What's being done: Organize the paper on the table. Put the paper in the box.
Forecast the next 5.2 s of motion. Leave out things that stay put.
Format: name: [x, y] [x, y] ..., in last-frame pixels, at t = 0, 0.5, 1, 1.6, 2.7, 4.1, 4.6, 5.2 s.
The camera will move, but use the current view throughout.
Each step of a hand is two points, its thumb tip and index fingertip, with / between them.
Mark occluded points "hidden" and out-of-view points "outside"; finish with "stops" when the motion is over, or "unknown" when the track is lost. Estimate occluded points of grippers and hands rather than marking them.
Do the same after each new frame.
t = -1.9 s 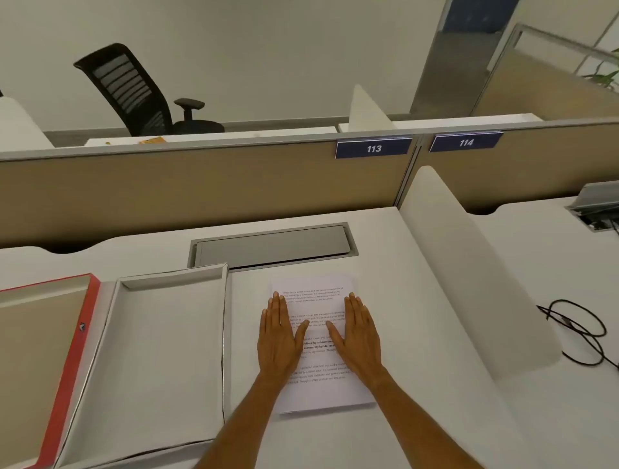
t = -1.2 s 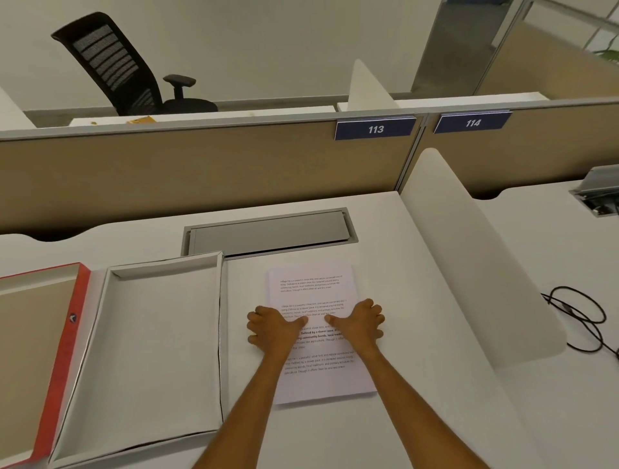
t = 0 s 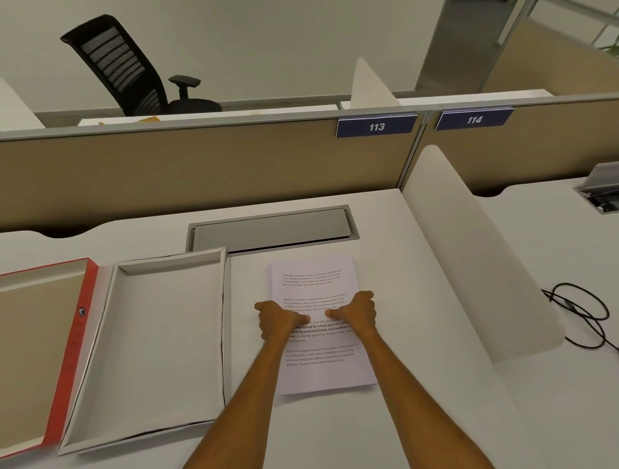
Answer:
stack of printed paper: [318, 320] [321, 314] [322, 286] [329, 288] [327, 293] [321, 281] [296, 287] [187, 316]
left hand: [310, 316]/[277, 308] [311, 309]/[286, 304] [306, 288]/[283, 277] [308, 293]/[287, 276] [311, 300]/[282, 267] [298, 281]/[280, 262] [269, 280]/[254, 257] [157, 311]/[151, 290]
right hand: [324, 313]/[355, 302] [327, 306]/[357, 295] [344, 278]/[365, 271] [350, 288]/[374, 277] [340, 297]/[372, 273] [335, 274]/[364, 267] [308, 270]/[334, 258] [197, 298]/[229, 285]

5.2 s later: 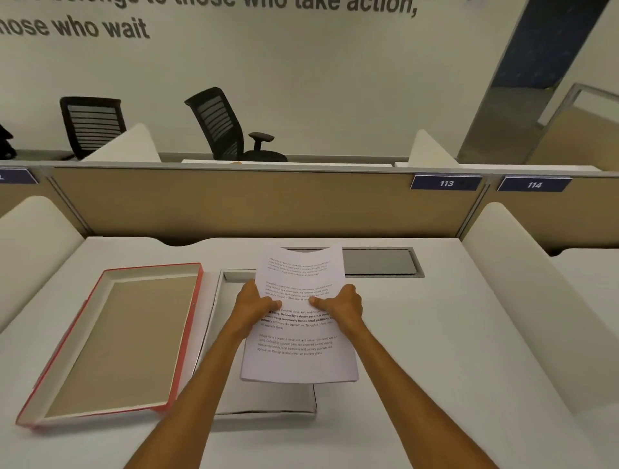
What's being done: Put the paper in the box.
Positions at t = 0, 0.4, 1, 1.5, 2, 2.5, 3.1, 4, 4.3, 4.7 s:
stack of printed paper: [300, 311] [261, 318] [257, 327] [257, 332] stops
left hand: [277, 304]/[271, 288] [241, 315]/[235, 299] [240, 324]/[232, 309] [242, 328]/[234, 313] [242, 330]/[232, 316] [242, 330]/[229, 318] [242, 331]/[220, 317] [242, 336]/[222, 317] [241, 334]/[226, 310] [262, 373]/[262, 366]
right hand: [307, 299]/[327, 294] [270, 308]/[294, 300] [276, 325]/[281, 316] [277, 326]/[280, 321] [280, 329]/[285, 322] [280, 333]/[294, 318] [277, 334]/[303, 310] [275, 338]/[296, 316] [272, 318]/[290, 298] [272, 286]/[271, 276]

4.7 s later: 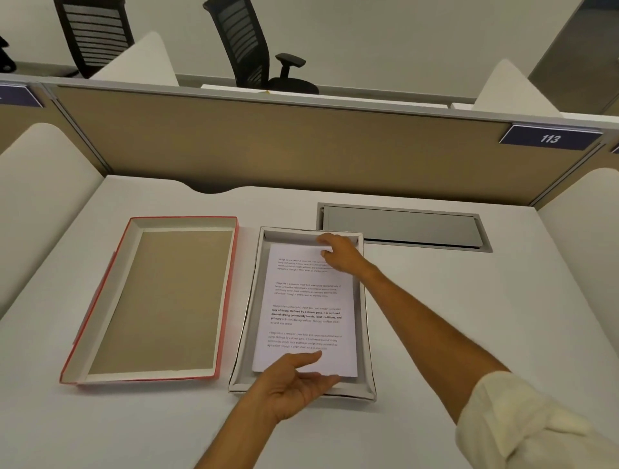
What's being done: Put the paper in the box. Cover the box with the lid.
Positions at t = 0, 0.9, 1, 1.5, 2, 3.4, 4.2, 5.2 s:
red box lid: [161, 299] [161, 299] [161, 299] [161, 299] [161, 299] [161, 298] [156, 276] [200, 286]
left hand: [327, 364]/[322, 350] [328, 372]/[324, 358] [328, 372]/[324, 358] [325, 367]/[319, 353] [219, 310]/[217, 297] [87, 328]/[79, 328] [85, 288]/[66, 258] [181, 271]/[160, 249]
right hand: [325, 254]/[322, 240] [325, 252]/[311, 245] [326, 253]/[312, 244] [327, 256]/[313, 244] [292, 259]/[287, 237] [205, 347]/[210, 328] [215, 328]/[227, 322] [188, 235]/[197, 231]

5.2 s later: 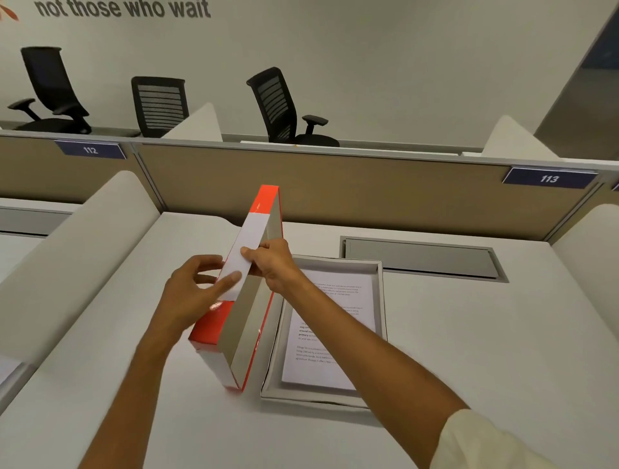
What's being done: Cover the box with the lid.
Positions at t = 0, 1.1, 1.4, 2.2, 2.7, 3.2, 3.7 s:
red box lid: [244, 295] [314, 311] [331, 322] stops
left hand: [237, 274]/[220, 259] [265, 301]/[263, 297] [284, 311]/[276, 300] [289, 314]/[279, 301] [306, 309]/[290, 285] [315, 315]/[300, 291] [315, 316]/[298, 293]
right hand: [241, 250]/[246, 248] [378, 272]/[371, 280] [393, 306]/[388, 309] [391, 320]/[386, 322] [371, 312]/[387, 293] [355, 321]/[372, 298] [353, 324]/[371, 299]

